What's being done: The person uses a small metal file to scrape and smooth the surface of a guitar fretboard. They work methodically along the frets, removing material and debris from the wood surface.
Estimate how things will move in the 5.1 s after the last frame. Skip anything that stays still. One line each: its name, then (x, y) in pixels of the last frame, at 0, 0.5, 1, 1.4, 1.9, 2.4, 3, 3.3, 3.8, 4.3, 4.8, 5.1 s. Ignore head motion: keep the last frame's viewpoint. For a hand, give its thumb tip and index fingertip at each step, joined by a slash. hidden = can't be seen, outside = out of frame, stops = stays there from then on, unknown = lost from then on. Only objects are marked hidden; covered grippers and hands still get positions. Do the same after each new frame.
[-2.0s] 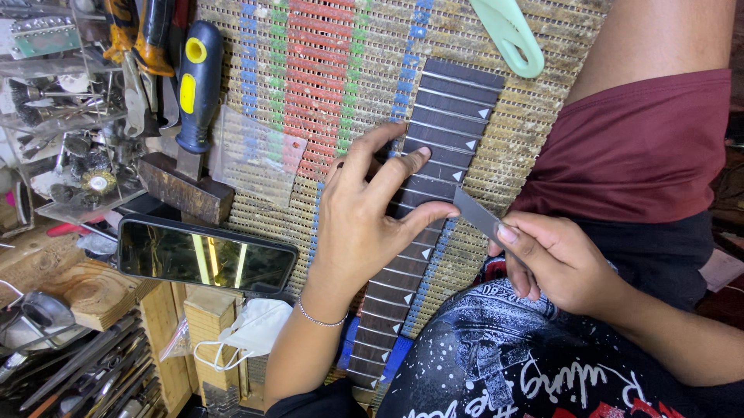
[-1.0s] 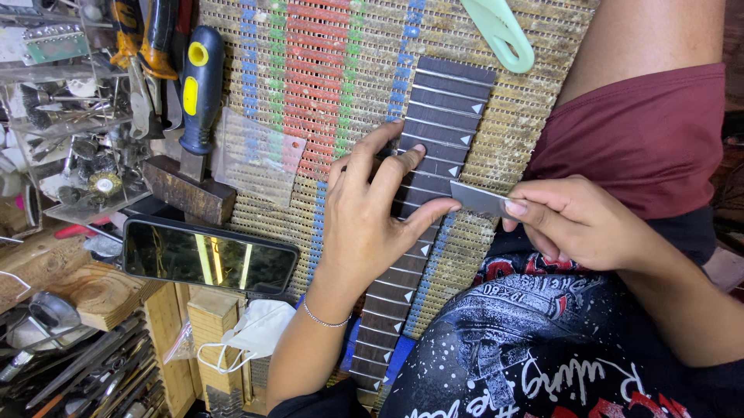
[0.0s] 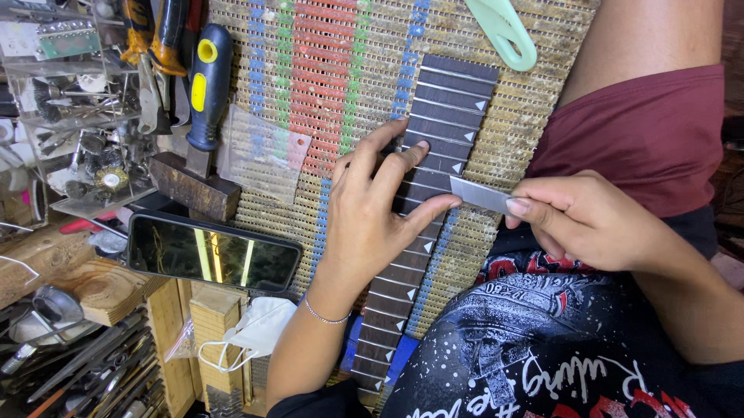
small flat metal blade (file): (481, 196) (488, 188) (417, 161) (417, 169) (418, 169) (415, 169) (414, 171) (412, 169) stops
left hand: (458, 202)/(422, 151) (435, 201)/(421, 150) (379, 171)/(388, 132) (382, 165)/(388, 158) (382, 166)/(386, 162) (382, 165)/(386, 162) (379, 169)/(387, 164) (377, 166)/(381, 162) (374, 159)/(383, 157) (370, 161)/(382, 159) stops
right hand: (515, 207)/(512, 233) (519, 203)/(511, 216) (467, 180)/(452, 148) (444, 171)/(446, 170) (445, 169)/(445, 173) (443, 167)/(443, 168) (443, 168)/(442, 172) (441, 166)/(441, 173) (439, 169)/(439, 166) (437, 166)/(439, 168) (435, 169)/(434, 172) (435, 172)/(431, 177)

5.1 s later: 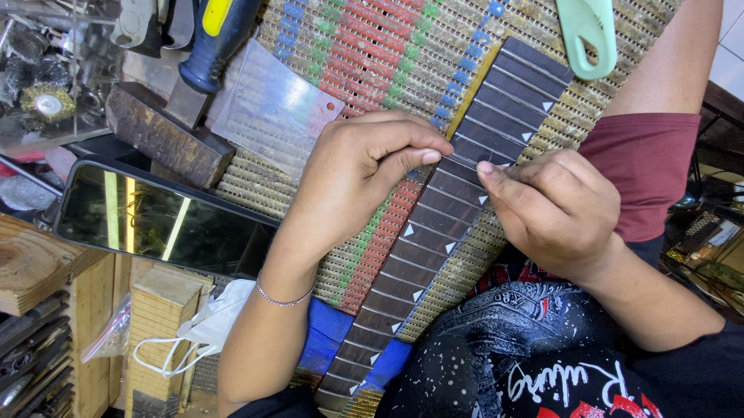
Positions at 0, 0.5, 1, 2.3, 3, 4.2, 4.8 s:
left hand: (437, 150)/(451, 151) (444, 139)/(442, 148) (432, 145)/(444, 144) (435, 146)/(436, 155) (437, 167)/(450, 154) (440, 173)/(455, 154) (438, 173)/(454, 155)
right hand: (484, 170)/(484, 175) (489, 172)/(489, 157) (482, 162)/(484, 168) (487, 169)/(485, 160) (525, 173)/(475, 166) (560, 170)/(488, 158) (511, 170)/(485, 158)

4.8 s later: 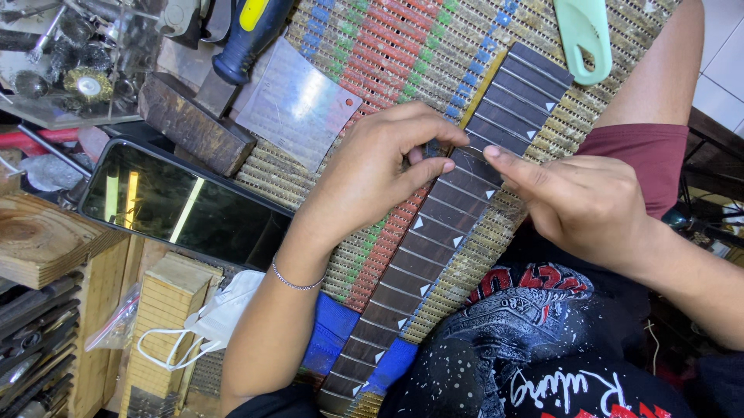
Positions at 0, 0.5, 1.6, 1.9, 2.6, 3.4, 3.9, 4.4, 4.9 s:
small flat metal blade (file): (481, 152) (484, 157) (490, 161) (488, 158) (488, 164) (478, 156) (474, 157) (487, 161) (505, 173)
right hand: (516, 166)/(493, 152) (513, 176)/(494, 145) (516, 181)/(501, 150) (531, 172)/(500, 159) (560, 192)/(503, 169) (557, 167)/(491, 160) (560, 176)/(487, 163) (556, 198)/(501, 167) (580, 203)/(519, 174)

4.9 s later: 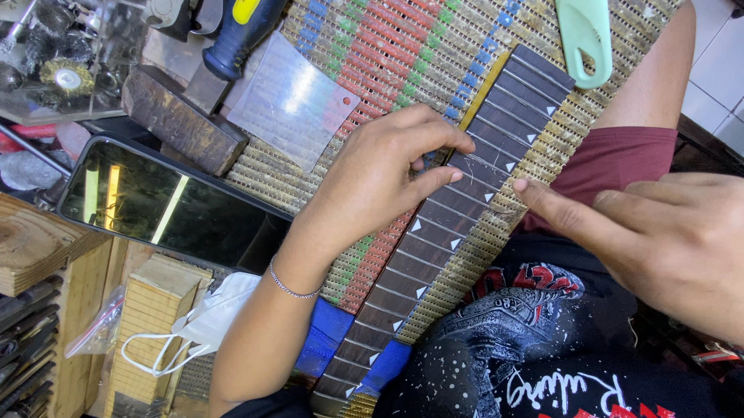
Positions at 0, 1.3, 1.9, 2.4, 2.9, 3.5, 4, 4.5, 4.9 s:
small flat metal blade (file): (507, 179) (481, 159) (478, 158) (484, 158) (480, 157) (480, 158) (481, 159) (481, 157) (483, 167)
left hand: (459, 176)/(469, 154) (459, 148)/(469, 142) (457, 150)/(467, 144) (464, 146)/(469, 143) (457, 142)/(468, 137) (455, 145)/(470, 137) (456, 145)/(470, 141) stops
right hand: (581, 211)/(521, 181) (523, 176)/(492, 149) (521, 172)/(491, 148) (505, 175)/(490, 146) (512, 175)/(501, 155) (509, 175)/(501, 156) (507, 175)/(501, 161) (509, 173)/(501, 157) (511, 189)/(501, 161)

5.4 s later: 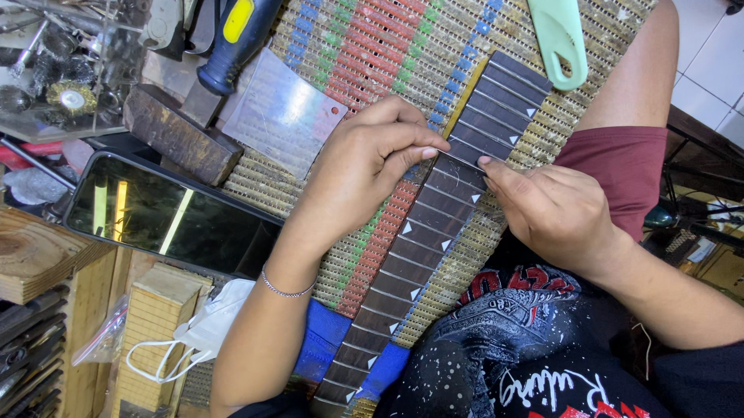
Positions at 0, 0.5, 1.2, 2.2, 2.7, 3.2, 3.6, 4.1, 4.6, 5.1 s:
small flat metal blade (file): (465, 163) (467, 158) (478, 164) (469, 165) (465, 160) (466, 166) (474, 176) (500, 171) (469, 165) (464, 172)
left hand: (433, 149)/(450, 144) (430, 143)/(447, 138) (446, 156)/(457, 147) (445, 177)/(447, 151) (447, 163)/(451, 141) stops
right hand: (493, 177)/(487, 163) (497, 177)/(495, 160) (510, 175)/(513, 172) (515, 199)/(486, 163) (523, 195)/(482, 161) (527, 206)/(480, 167) (549, 210)/(489, 179) (542, 204)/(521, 170) (519, 201)/(480, 172) (525, 212)/(480, 179)

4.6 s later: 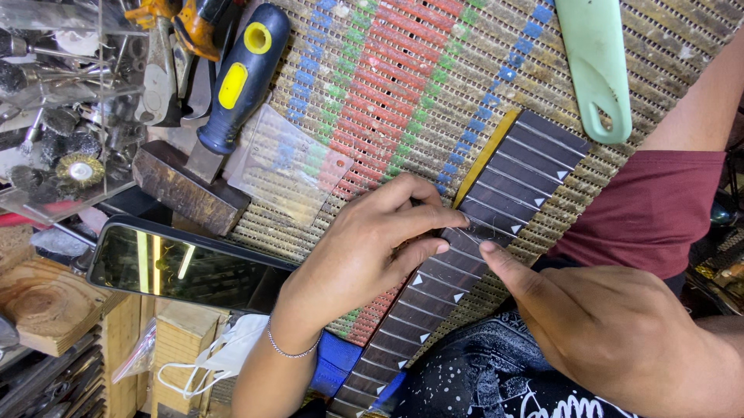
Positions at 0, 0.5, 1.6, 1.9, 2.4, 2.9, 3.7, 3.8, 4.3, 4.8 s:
small flat metal blade (file): (477, 239) (472, 242) (473, 236) (469, 237) (508, 253) (502, 245) (501, 237) (500, 235) (503, 246) (501, 241)
left hand: (446, 243)/(466, 219) (446, 242)/(465, 220) (445, 243)/(462, 220) (444, 244)/(461, 219) (446, 241)/(464, 220) (445, 240)/(467, 219) (452, 233)/(467, 212) (458, 234)/(465, 208) (506, 281)/(454, 210) (494, 271)/(435, 221)
right hand: (529, 284)/(487, 251) (535, 293)/(487, 255) (532, 280)/(490, 248) (530, 285)/(487, 249) (586, 320)/(521, 263) (563, 299)/(521, 260) (545, 263)/(533, 234) (547, 262)/(532, 231) (546, 264)/(526, 239) (541, 257)/(514, 232)

